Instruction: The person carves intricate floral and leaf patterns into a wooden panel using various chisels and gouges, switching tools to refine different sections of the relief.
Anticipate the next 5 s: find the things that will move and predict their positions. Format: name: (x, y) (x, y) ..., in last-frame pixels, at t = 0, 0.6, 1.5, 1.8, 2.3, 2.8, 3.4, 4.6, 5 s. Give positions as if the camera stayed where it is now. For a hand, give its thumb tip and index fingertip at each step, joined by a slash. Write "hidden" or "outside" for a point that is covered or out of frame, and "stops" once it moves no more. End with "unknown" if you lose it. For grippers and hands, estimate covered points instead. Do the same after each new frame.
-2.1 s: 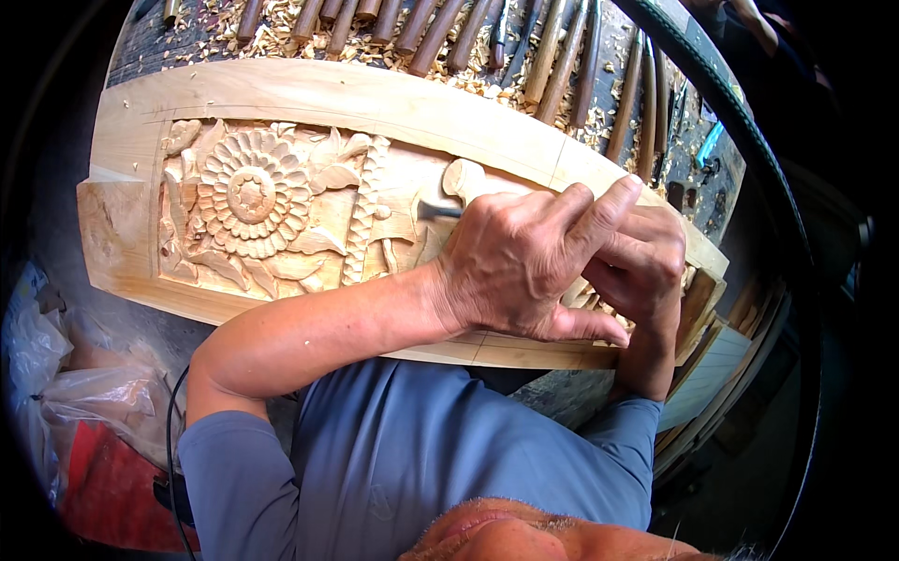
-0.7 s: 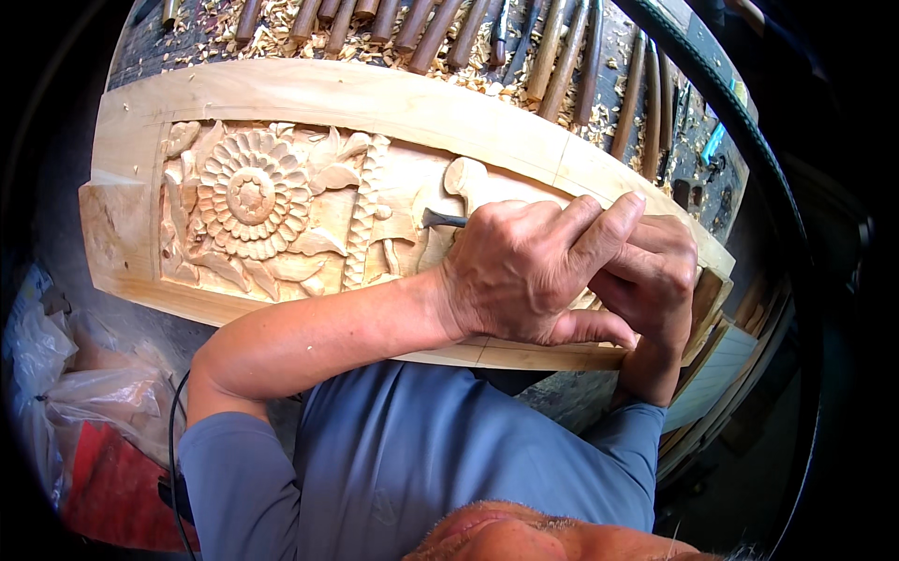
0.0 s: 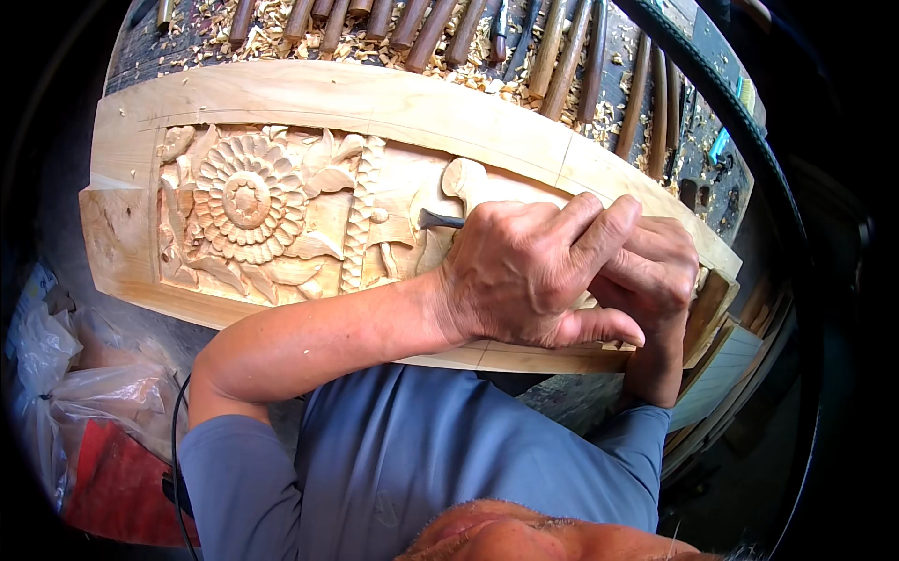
fishtail gouge with wooden handle: (459, 223) (475, 224) (458, 226) (458, 223) (456, 222) (465, 221) (519, 137) (425, 164) (421, 162)
left hand: (633, 351)/(620, 197) (619, 369)/(630, 242) (631, 347)/(616, 235) (632, 347)/(608, 239) (631, 345)/(597, 245) (629, 342)/(635, 212) (518, 159)/(538, 119) (437, 131)/(441, 122) (428, 127)/(433, 121)
right hand: (570, 266)/(574, 247) (562, 297)/(573, 270) (554, 300)/(566, 272) (552, 301)/(565, 275) (552, 296)/(563, 272) (580, 275)/(595, 250) outside outside outside

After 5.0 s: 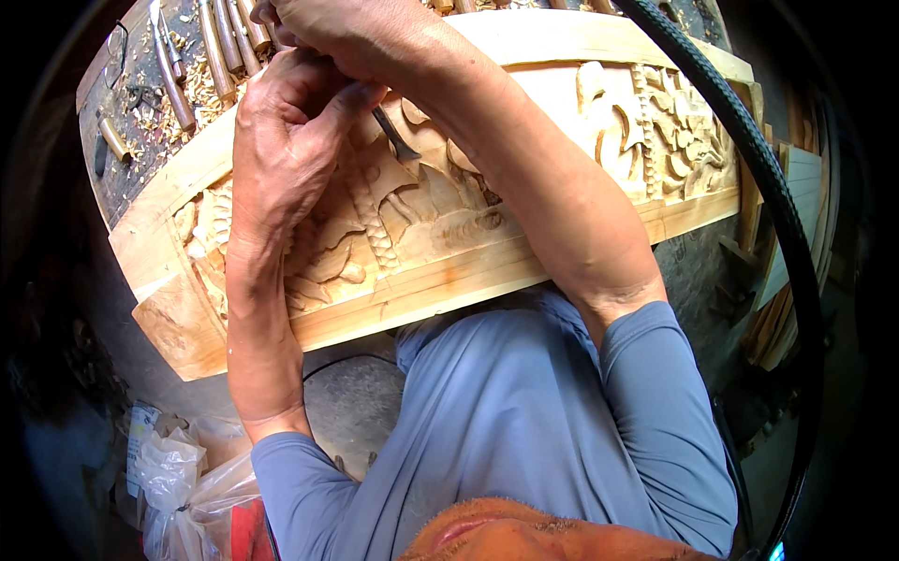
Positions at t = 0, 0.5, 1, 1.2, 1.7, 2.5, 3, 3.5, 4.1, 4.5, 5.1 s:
right hand: outside outside outside outside outside outside outside outside outside outside outside/(232, 4)

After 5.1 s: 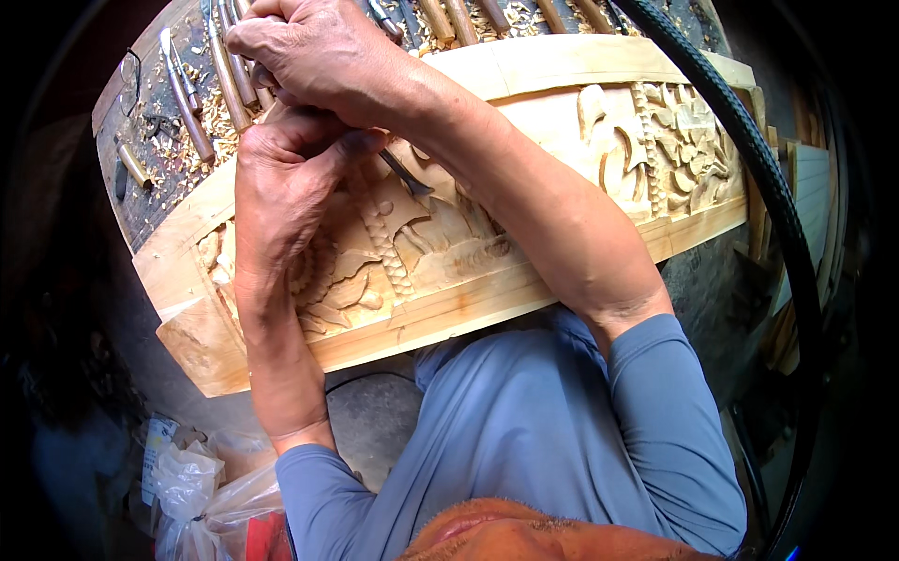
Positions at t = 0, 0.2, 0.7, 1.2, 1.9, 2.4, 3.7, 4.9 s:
fishtail gouge with wooden handle: (388, 156) (383, 158) (271, 47) (538, 135) (524, 36) outside stops
narrow chisel with long brown handle: (549, 14) (549, 14) (549, 14) (549, 14) outside outside (566, 346) (531, 322)
left hand: (372, 138)/(373, 127) (364, 139)/(368, 128) (348, 118)/(338, 87) (376, 176)/(350, 127) (322, 230)/(310, 219) (327, 231)/(316, 225) (512, 281)/(539, 246) (492, 280)/(499, 252)
right hand: (231, 22)/(238, 46) (227, 28)/(234, 53) (206, 68)/(236, 45) (537, 138)/(542, 154) outside outside (582, 440)/(574, 327) (551, 355)/(544, 335)

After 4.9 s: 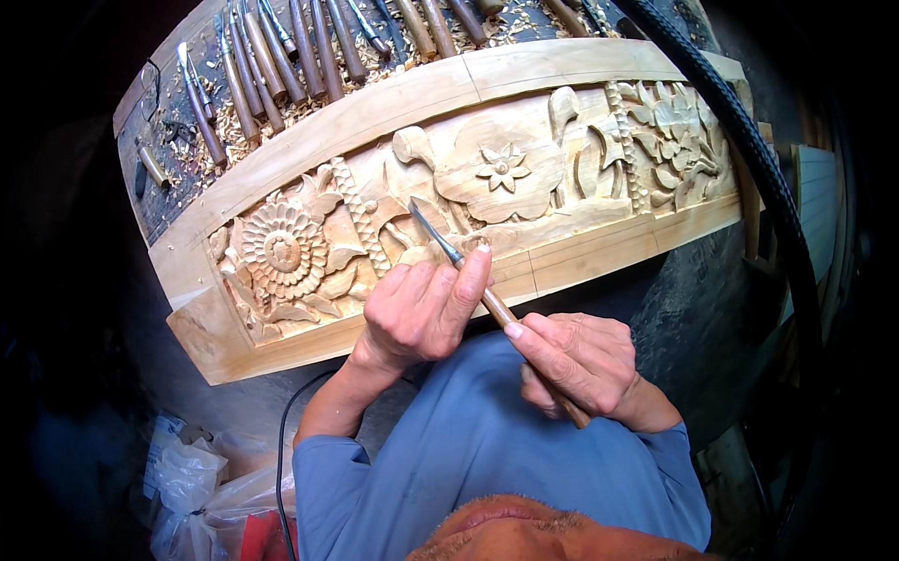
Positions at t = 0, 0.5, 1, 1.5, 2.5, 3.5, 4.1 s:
narrow chisel with long brown handle: (494, 306) (496, 297) (492, 289) (493, 287) (484, 284) stops

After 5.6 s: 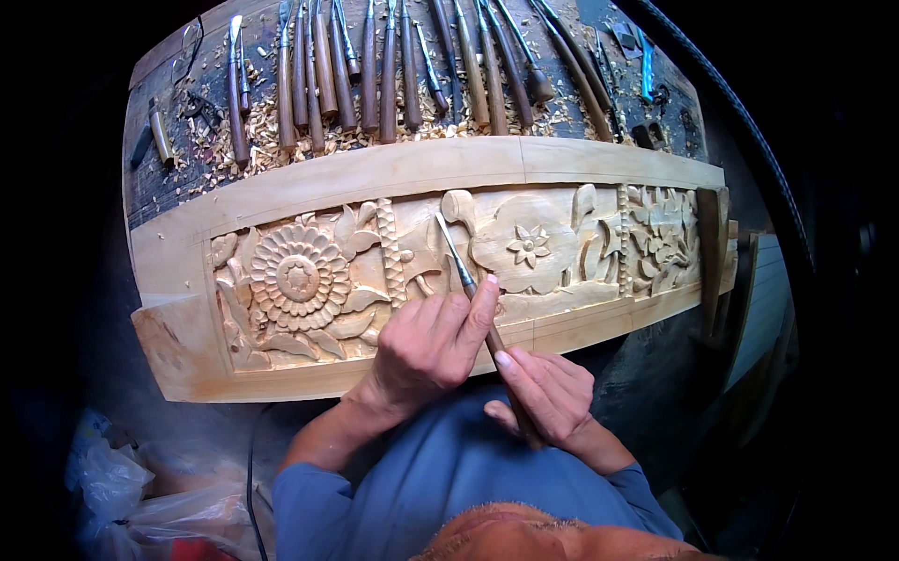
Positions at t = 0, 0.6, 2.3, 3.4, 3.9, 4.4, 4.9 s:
narrow chisel with long brown handle: (490, 334) (468, 325) (399, 171) (375, 156) (369, 148) stops
left hand: (470, 316)/(490, 274) (463, 304)/(476, 251) (412, 209)/(408, 193) (409, 210)/(391, 200) stops
right hand: (483, 400)/(503, 354) (443, 381)/(474, 336) (368, 22)/(322, 78) (326, 39)/(316, 105) (324, 38)/(310, 100) (311, 54)/(303, 112) (313, 57)/(299, 106)

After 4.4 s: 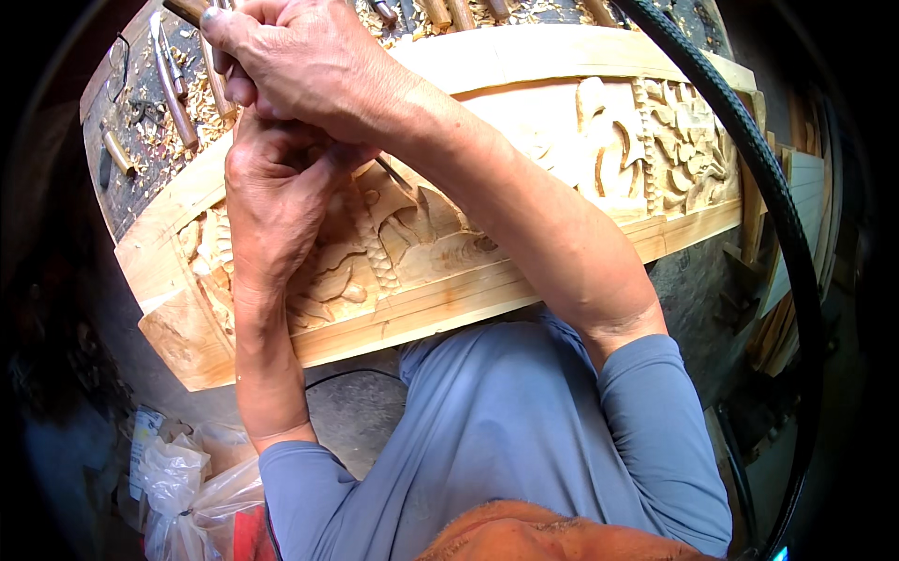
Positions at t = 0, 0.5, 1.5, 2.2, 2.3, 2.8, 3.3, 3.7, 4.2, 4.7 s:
narrow chisel with long brown handle: (295, 95) (302, 90) (353, 34) (785, 303) (811, 268) outside hidden hidden hidden hidden
left hand: (363, 143)/(344, 135) (363, 145)/(346, 132) (293, 85)/(318, 105) (367, 113)/(364, 119) (502, 208)/(467, 207) (557, 335)/(520, 322) (553, 328)/(518, 316) (550, 331)/(516, 328) (547, 324)/(518, 316) (552, 323)/(520, 314)
right hand: (203, 22)/(217, 79) (218, 21)/(221, 72) outside (808, 281)/(795, 216) (806, 225)/(801, 182) outside outside outside outside outside

